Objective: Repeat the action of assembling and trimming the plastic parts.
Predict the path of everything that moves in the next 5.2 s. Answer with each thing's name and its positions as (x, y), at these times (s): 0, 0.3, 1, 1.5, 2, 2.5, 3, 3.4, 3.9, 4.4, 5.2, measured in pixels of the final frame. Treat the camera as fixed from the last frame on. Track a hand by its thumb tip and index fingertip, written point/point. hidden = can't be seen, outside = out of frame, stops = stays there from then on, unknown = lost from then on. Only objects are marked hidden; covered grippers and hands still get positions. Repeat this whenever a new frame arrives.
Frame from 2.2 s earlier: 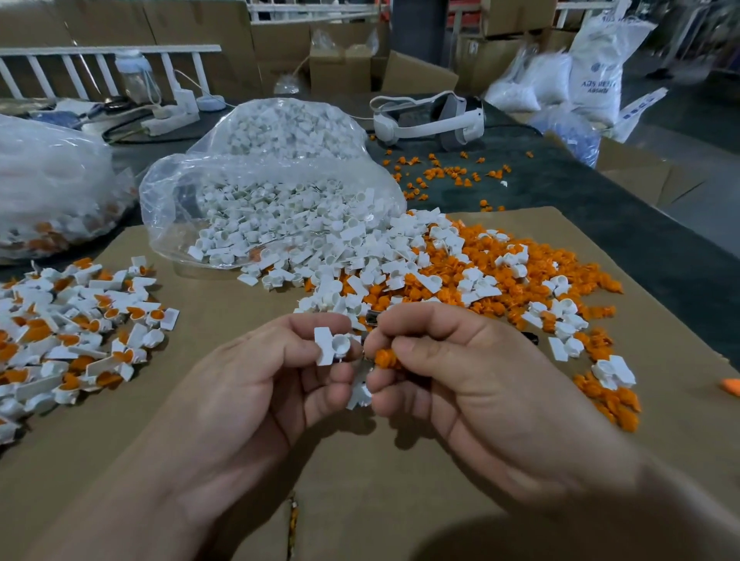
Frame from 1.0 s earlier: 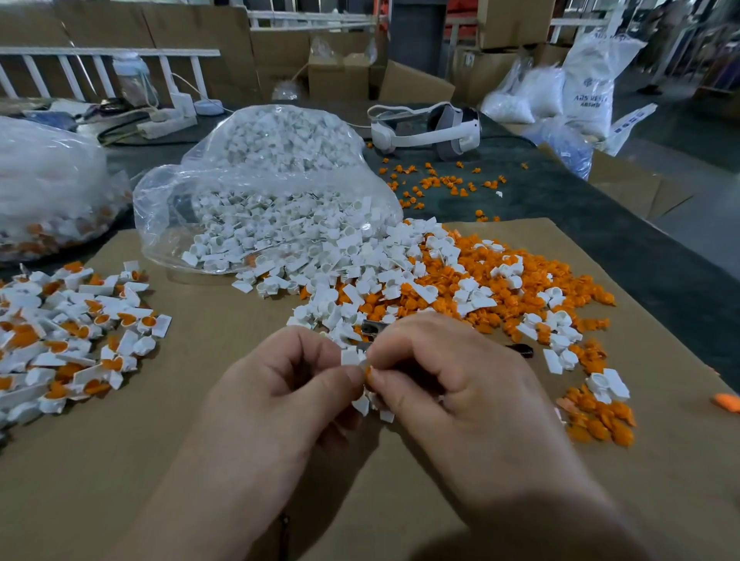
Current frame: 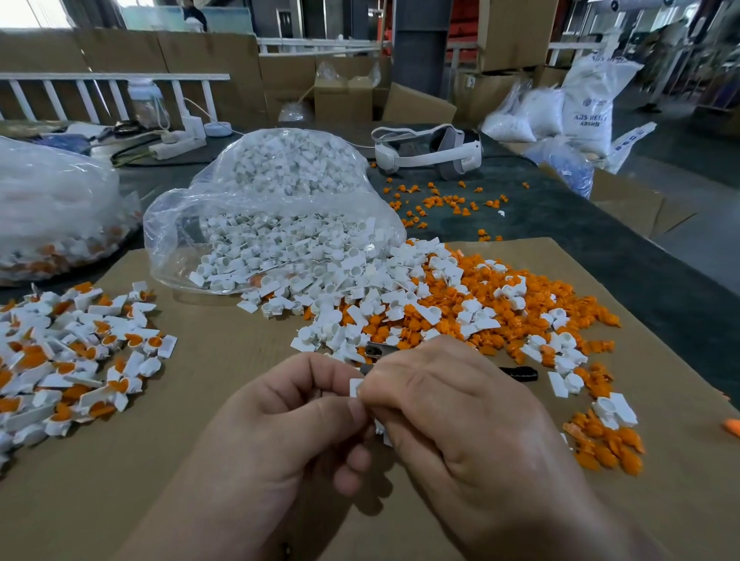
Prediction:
white plastic clip housing: (356, 387) (345, 380) (328, 367) (324, 357) (334, 365) (340, 372) (340, 370) (343, 368) (333, 359) (328, 369) (374, 405)
orange plastic insert: (362, 393) (359, 387) (341, 373) (339, 363) (348, 372) (352, 383) (354, 382) (355, 379) (347, 369) (341, 373) (387, 399)
cutting pliers with red and black handles: (384, 353) (384, 353) (413, 381) (408, 380) (406, 387) (407, 397) (407, 397) (407, 395) (408, 390) (405, 393) (423, 379)
left hand: (372, 432)/(374, 415) (377, 419)/(360, 394) (363, 409)/(339, 372) (355, 399)/(342, 366) (372, 402)/(346, 367) (340, 398)/(346, 372) (340, 397)/(346, 376) (347, 383)/(349, 372) (338, 354)/(337, 353) (336, 402)/(313, 403) (401, 453)/(396, 383)
right hand: (381, 414)/(359, 409) (394, 400)/(367, 350) (430, 400)/(416, 359) (409, 400)/(408, 381) (417, 415)/(399, 373) (406, 432)/(438, 423) (409, 423)/(447, 425) (390, 420)/(437, 420) (400, 415)/(437, 416) (391, 418)/(405, 367) (383, 395)/(393, 423)

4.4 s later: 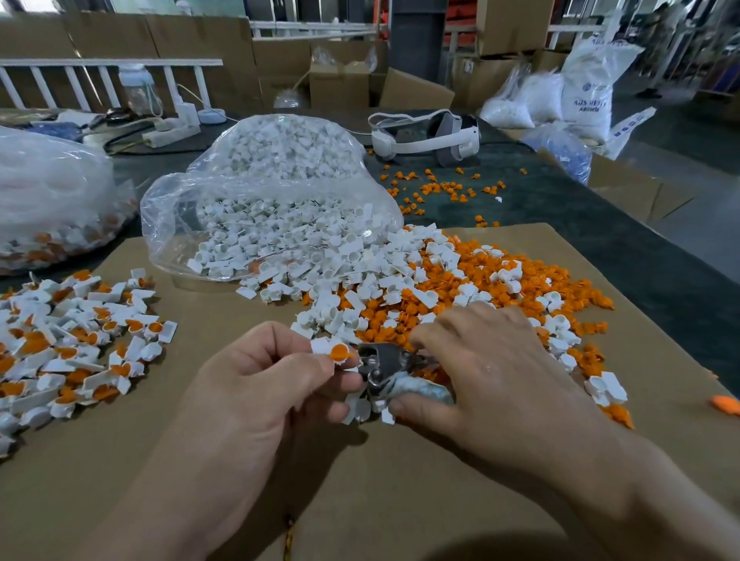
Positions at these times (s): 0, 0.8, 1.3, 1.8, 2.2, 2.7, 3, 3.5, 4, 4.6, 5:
white plastic clip housing: (327, 348) (372, 382) (373, 379) (373, 378) (359, 368) hidden hidden hidden hidden hidden hidden
orange plastic insert: (340, 353) (384, 375) (387, 373) (388, 374) (373, 368) hidden hidden hidden hidden hidden hidden
cutting pliers with red and black handles: (402, 372) (421, 358) stops
left hand: (335, 380)/(313, 382) (398, 425)/(393, 360) (397, 412)/(392, 361) (394, 406)/(390, 352) (407, 399)/(371, 335) unknown
right hand: (388, 395)/(402, 349) (381, 372)/(390, 399) (386, 367)/(387, 391) (381, 370)/(380, 392) (383, 398)/(386, 401) (345, 430)/(339, 372) (360, 413)/(344, 367) (341, 425)/(363, 397) (348, 422)/(363, 400) (354, 404)/(360, 390) (353, 395)/(338, 367)

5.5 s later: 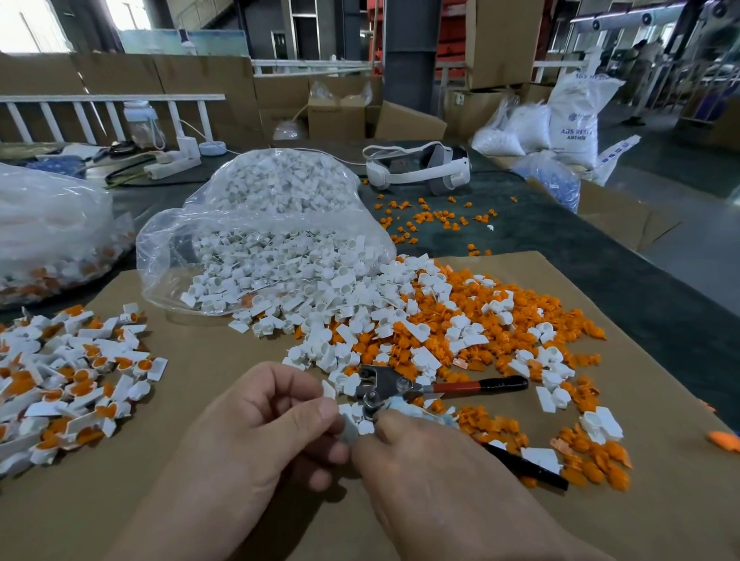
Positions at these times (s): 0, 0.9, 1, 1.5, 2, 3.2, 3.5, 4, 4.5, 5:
white plastic clip housing: hidden (377, 422) (368, 425) (336, 412) (337, 406) (327, 391) (344, 406) (348, 408) (343, 419) (348, 418)
orange plastic insert: hidden hidden hidden hidden hidden (393, 391) (371, 407) (361, 415) (357, 427) (360, 428)
left hand: (336, 417)/(328, 402) (334, 384)/(345, 380) (346, 406)/(356, 376) (348, 424)/(336, 421) (350, 414)/(345, 388) (339, 407)/(340, 401) (369, 423)/(355, 415) (353, 435)/(357, 403) (367, 460)/(356, 420) (374, 435)/(370, 411)
right hand: (356, 448)/(342, 431) (361, 426)/(354, 408) (351, 432)/(350, 408) (410, 338)/(393, 309) (389, 327)/(387, 322) (383, 394)/(364, 381) (358, 423)/(352, 386) (363, 421)/(349, 416) (372, 459)/(348, 428) (367, 470)/(357, 443)

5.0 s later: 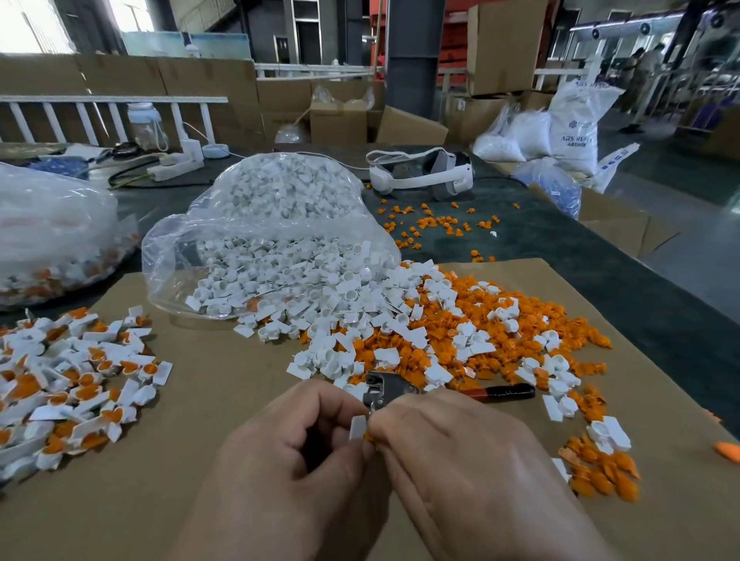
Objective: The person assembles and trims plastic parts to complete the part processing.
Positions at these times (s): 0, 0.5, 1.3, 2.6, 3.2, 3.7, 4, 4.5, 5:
cutting pliers with red and black handles: (400, 386) (400, 386) (421, 410) (391, 413) (402, 425) (399, 404) (403, 407) (388, 383) (388, 383)
white plastic clip housing: (358, 427) (345, 412) (328, 404) (321, 389) (326, 391) (292, 379) (342, 426) (366, 426) (369, 435)
orange plastic insert: (370, 436) (358, 424) (342, 411) (335, 395) (340, 400) (306, 386) (354, 433) (381, 431) hidden
left hand: (384, 444)/(381, 420) (371, 450)/(360, 401) (336, 424)/(340, 415) (344, 411)/(333, 384) (328, 420)/(340, 400) (297, 391)/(301, 397) (349, 447)/(334, 461) (400, 501)/(371, 412) (416, 507)/(385, 418)
right hand: (376, 479)/(367, 452) (372, 449)/(357, 418) (434, 456)/(433, 370) (438, 454)/(393, 394) (413, 449)/(435, 449) (405, 460)/(418, 389) (396, 441)/(408, 371) (383, 441)/(380, 436) (379, 443)/(387, 448)

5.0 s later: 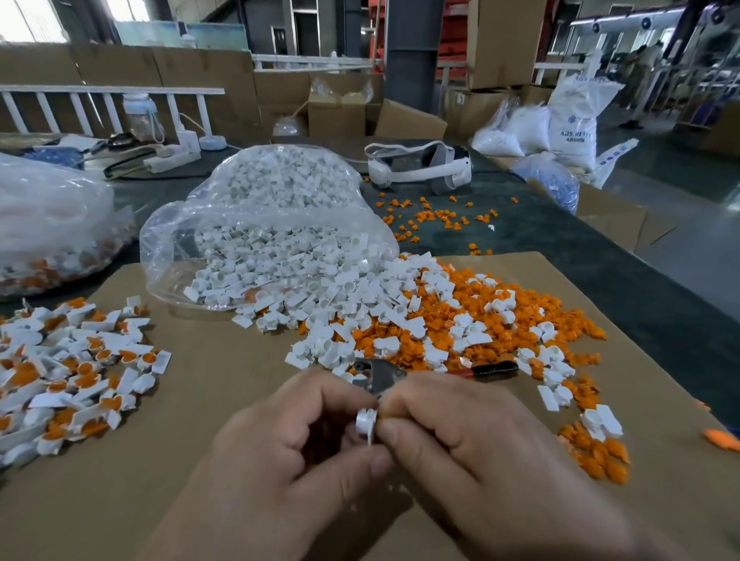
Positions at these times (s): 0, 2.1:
left hand: (412, 492)/(383, 408) (139, 313)/(203, 333)
right hand: (377, 432)/(384, 437) (389, 407)/(380, 400)

